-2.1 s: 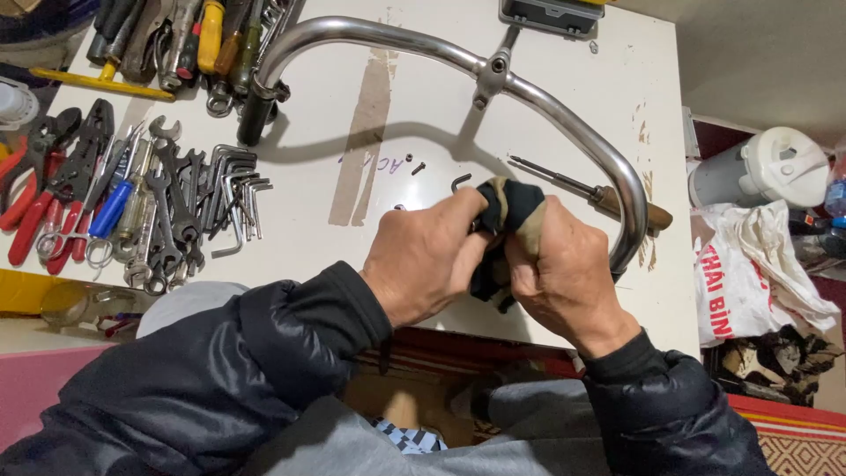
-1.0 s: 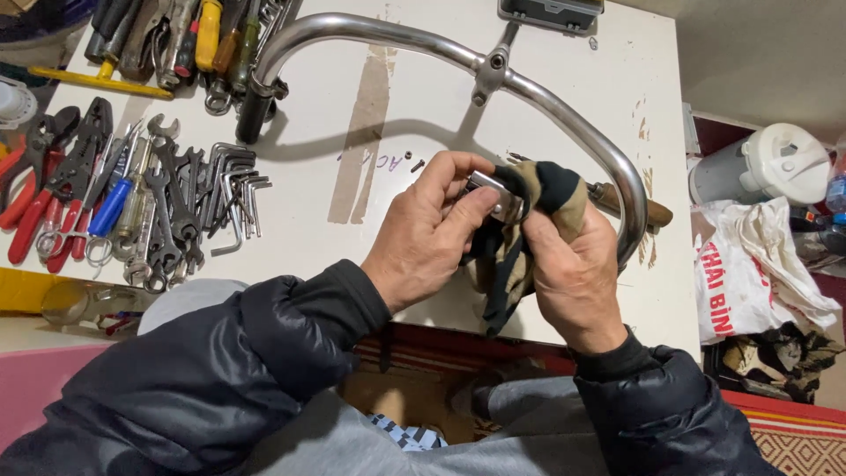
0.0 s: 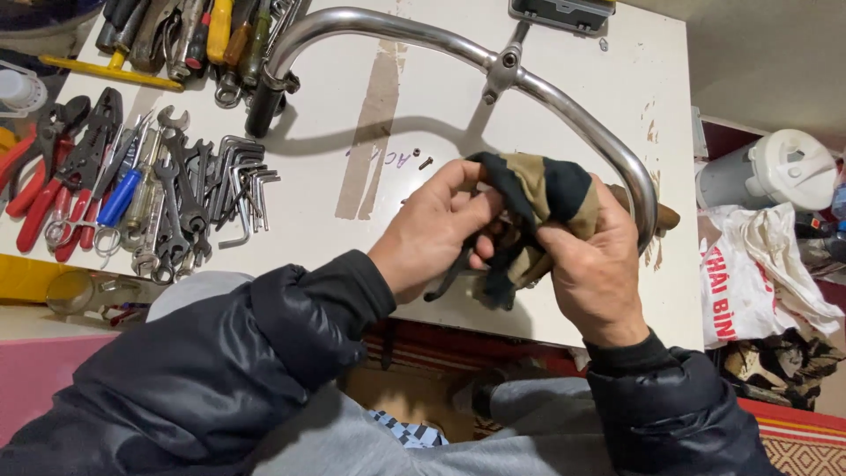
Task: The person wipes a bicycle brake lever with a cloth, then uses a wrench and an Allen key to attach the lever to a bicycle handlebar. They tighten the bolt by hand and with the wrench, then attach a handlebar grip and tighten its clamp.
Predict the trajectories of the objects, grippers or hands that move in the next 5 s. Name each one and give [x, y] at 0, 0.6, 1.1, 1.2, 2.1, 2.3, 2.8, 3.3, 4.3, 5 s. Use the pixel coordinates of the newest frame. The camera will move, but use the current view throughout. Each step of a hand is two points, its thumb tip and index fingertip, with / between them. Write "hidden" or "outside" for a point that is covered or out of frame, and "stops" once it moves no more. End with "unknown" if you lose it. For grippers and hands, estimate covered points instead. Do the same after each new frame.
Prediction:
black and tan cloth: [531, 212] [574, 205] [531, 210] [554, 210] [547, 225] [531, 230] [543, 228] [536, 207] [541, 212] [540, 225]
bicycle brake lever: [476, 245] [478, 236] [486, 268] [488, 262] [476, 256] [474, 265] [497, 224] [469, 255] [493, 251] [501, 220]
left hand: [503, 195]/[503, 190] [492, 203]/[484, 190] [509, 240]/[514, 234] [515, 238]/[514, 224] [504, 229]/[505, 206] [508, 234]/[517, 214] [502, 232]/[502, 196] [501, 227]/[511, 220] [510, 236]/[522, 248] [512, 236]/[523, 248]
right hand: [536, 229]/[532, 179] [601, 195]/[604, 159] [529, 204]/[531, 179] [565, 188]/[570, 154] [558, 235]/[527, 171] [522, 232]/[537, 200] [540, 210]/[550, 182] [519, 227]/[535, 183] [507, 205]/[548, 172] [535, 214]/[535, 184]

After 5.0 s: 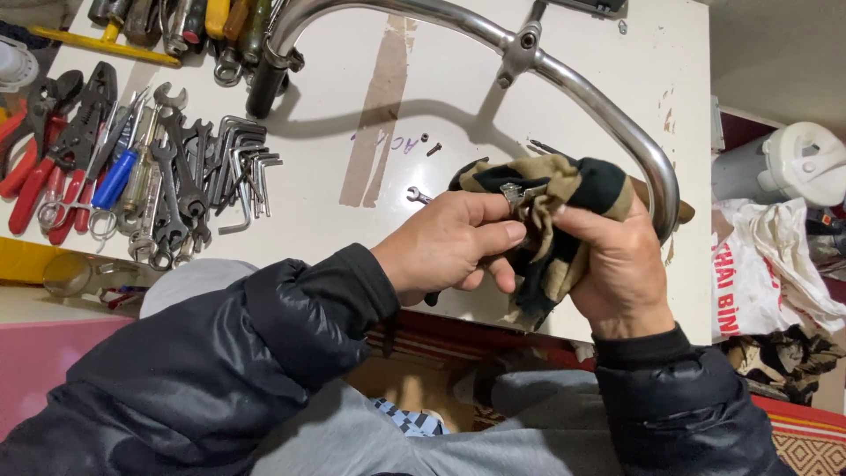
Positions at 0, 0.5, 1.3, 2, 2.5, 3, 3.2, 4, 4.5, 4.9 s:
black and tan cloth: [555, 218] [543, 220] [528, 206] [533, 234] [512, 209] [579, 209] [538, 207] [528, 229] [591, 212] [571, 247]
bicycle brake lever: [513, 212] [512, 209] [500, 186] [506, 189] [496, 180] [509, 210] [472, 254] [505, 239] [530, 227] [540, 261]
left hand: [524, 229]/[536, 242] [523, 233]/[521, 254] [506, 225]/[519, 237] [508, 220]/[494, 246] [482, 219]/[475, 236] [514, 210]/[524, 215] [505, 234]/[522, 236] [506, 251]/[497, 265] [525, 225]/[518, 250] [543, 254]/[538, 292]
right hand: [550, 206]/[551, 174] [535, 221]/[554, 190] [523, 210]/[535, 193] [537, 205]/[562, 188] [511, 225]/[518, 219] [632, 179]/[633, 166] [533, 214]/[545, 169] [527, 221]/[528, 208] [651, 181]/[632, 139] [576, 187]/[551, 196]

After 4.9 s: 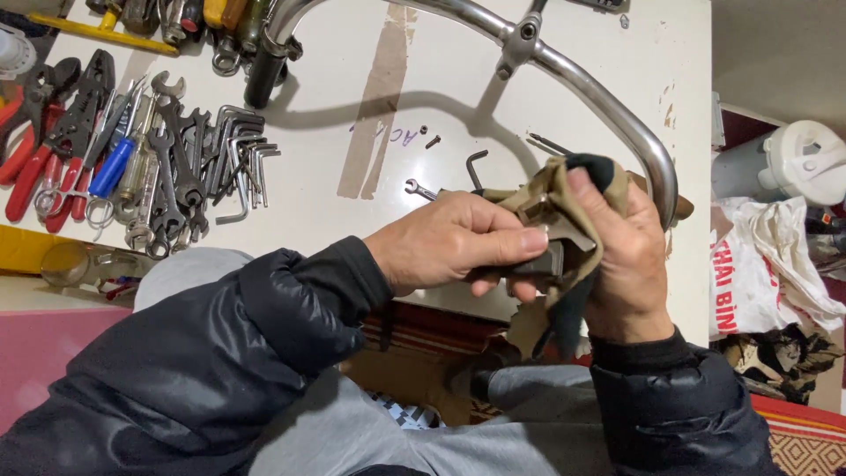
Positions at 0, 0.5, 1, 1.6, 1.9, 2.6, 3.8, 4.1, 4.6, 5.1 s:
black and tan cloth: [571, 238] [580, 201] [529, 209] [550, 213] [528, 214] [525, 198] [552, 193] [562, 197] [528, 193] [578, 182]
bicycle brake lever: [539, 251] [515, 181] [487, 218] [489, 244] [477, 239] [504, 262] [516, 206] [501, 199] [504, 234] [501, 220]
left hand: [543, 244]/[537, 283] [521, 188]/[522, 210] [518, 163]/[516, 223] [510, 178]/[531, 217] [512, 171]/[522, 216] [506, 179]/[535, 199] [525, 201]/[542, 223] [499, 167]/[522, 189] [502, 167]/[511, 209] [501, 164]/[511, 195]
right hand: [576, 177]/[551, 186] [675, 143]/[613, 124] [532, 203]/[538, 171] [549, 192]/[574, 180] [556, 233]/[542, 190] [507, 205]/[524, 169] [539, 188]/[568, 173] [575, 174]/[562, 142] [511, 198]/[535, 153] [622, 162]/[612, 130]

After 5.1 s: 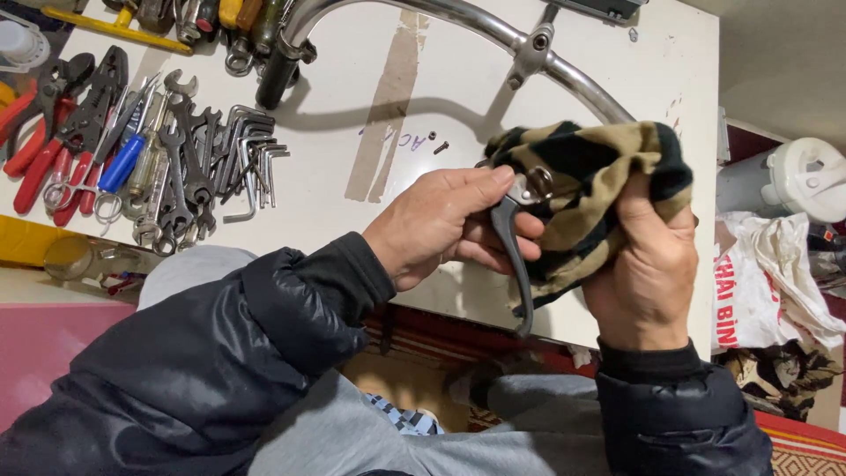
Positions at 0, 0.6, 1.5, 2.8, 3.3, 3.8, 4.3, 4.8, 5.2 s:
black and tan cloth: [588, 192] [527, 232] [557, 208] [504, 242] [493, 231] [566, 201] [539, 194] [546, 201] [607, 208]
bicycle brake lever: [509, 227] [520, 284] [488, 200] [505, 159] [475, 157] [499, 154] [495, 177] [498, 177] [500, 194]
left hand: [511, 172]/[519, 202] [513, 151]/[525, 240] [478, 166]/[496, 179] [504, 159]/[512, 176] [481, 120]/[481, 148] [468, 132]/[472, 155] [509, 194]/[493, 209] [512, 197]/[511, 218] [512, 193]/[491, 190]
right hand: [633, 173]/[623, 142] [547, 243]/[514, 188] [598, 172]/[589, 149] [491, 242]/[522, 198] [517, 231]/[528, 176] [621, 164]/[637, 141] [548, 190]/[566, 166] [550, 188]/[569, 163] [626, 160]/[652, 163]

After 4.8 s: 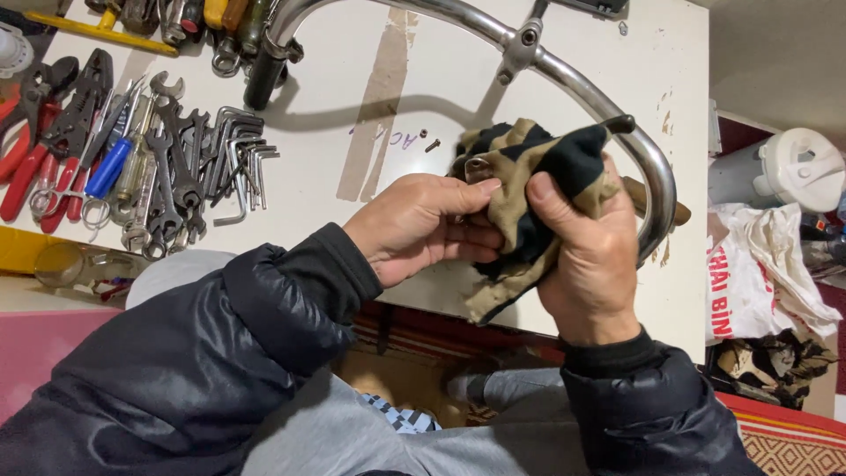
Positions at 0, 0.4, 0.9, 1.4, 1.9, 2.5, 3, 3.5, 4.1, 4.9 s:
black and tan cloth: [531, 192] [595, 192] [565, 212] [507, 226] [481, 246] [514, 198] [522, 210] [490, 227] [478, 224] [711, 234]
bicycle brake lever: [484, 169] [485, 186] [503, 173] [465, 137] [435, 113] [474, 208] [475, 212] [463, 210] [460, 211] [446, 181]
left hand: [498, 189]/[498, 210] [497, 185]/[476, 182] [476, 169]/[478, 147] [444, 114]/[452, 112] [411, 90]/[420, 59] [492, 164]/[507, 157] [500, 176]/[514, 167] [484, 166]/[501, 169] [484, 165]/[500, 170] [446, 136]/[450, 138]
right hand: [535, 179]/[553, 153] [609, 149]/[635, 151] [609, 162]/[627, 145] [538, 204]/[577, 188] [508, 231]/[528, 195] [543, 188]/[552, 142] [558, 183]/[582, 148] [519, 207]/[533, 178] [532, 212]/[542, 176] unknown

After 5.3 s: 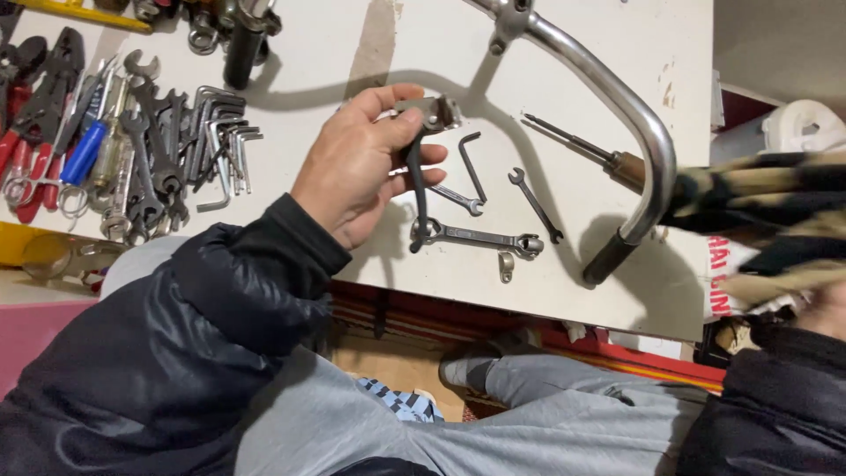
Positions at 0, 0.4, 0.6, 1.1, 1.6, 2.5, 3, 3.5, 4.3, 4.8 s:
black and tan cloth: [767, 218] [652, 238] stops
bicycle brake lever: [415, 156] [381, 156] [361, 151] [382, 173] [415, 222] [496, 253] [529, 265] [555, 281] [401, 193] [317, 150]
small metal clamp band: [506, 267] [506, 267] [506, 267] [504, 263] [565, 263] [529, 279] [560, 288] [566, 287] [449, 187] [332, 86]
left hand: [416, 115]/[422, 98] [403, 108]/[397, 99] [382, 100]/[374, 91] [412, 126]/[403, 118] [449, 181]/[455, 170] [507, 273]/[516, 253] [546, 284]/[559, 255] [605, 322]/[591, 262] [439, 100]/[434, 125] [313, 24]/[348, 63]
right hand: [813, 212]/[839, 192] [711, 226]/[728, 210] [567, 266]/[575, 249] [498, 277]/[499, 266] [579, 246]/[577, 228] [529, 266]/[514, 242] [561, 271]/[550, 258] [569, 278]/[562, 271] [473, 169]/[469, 159] [427, 128]/[431, 120]

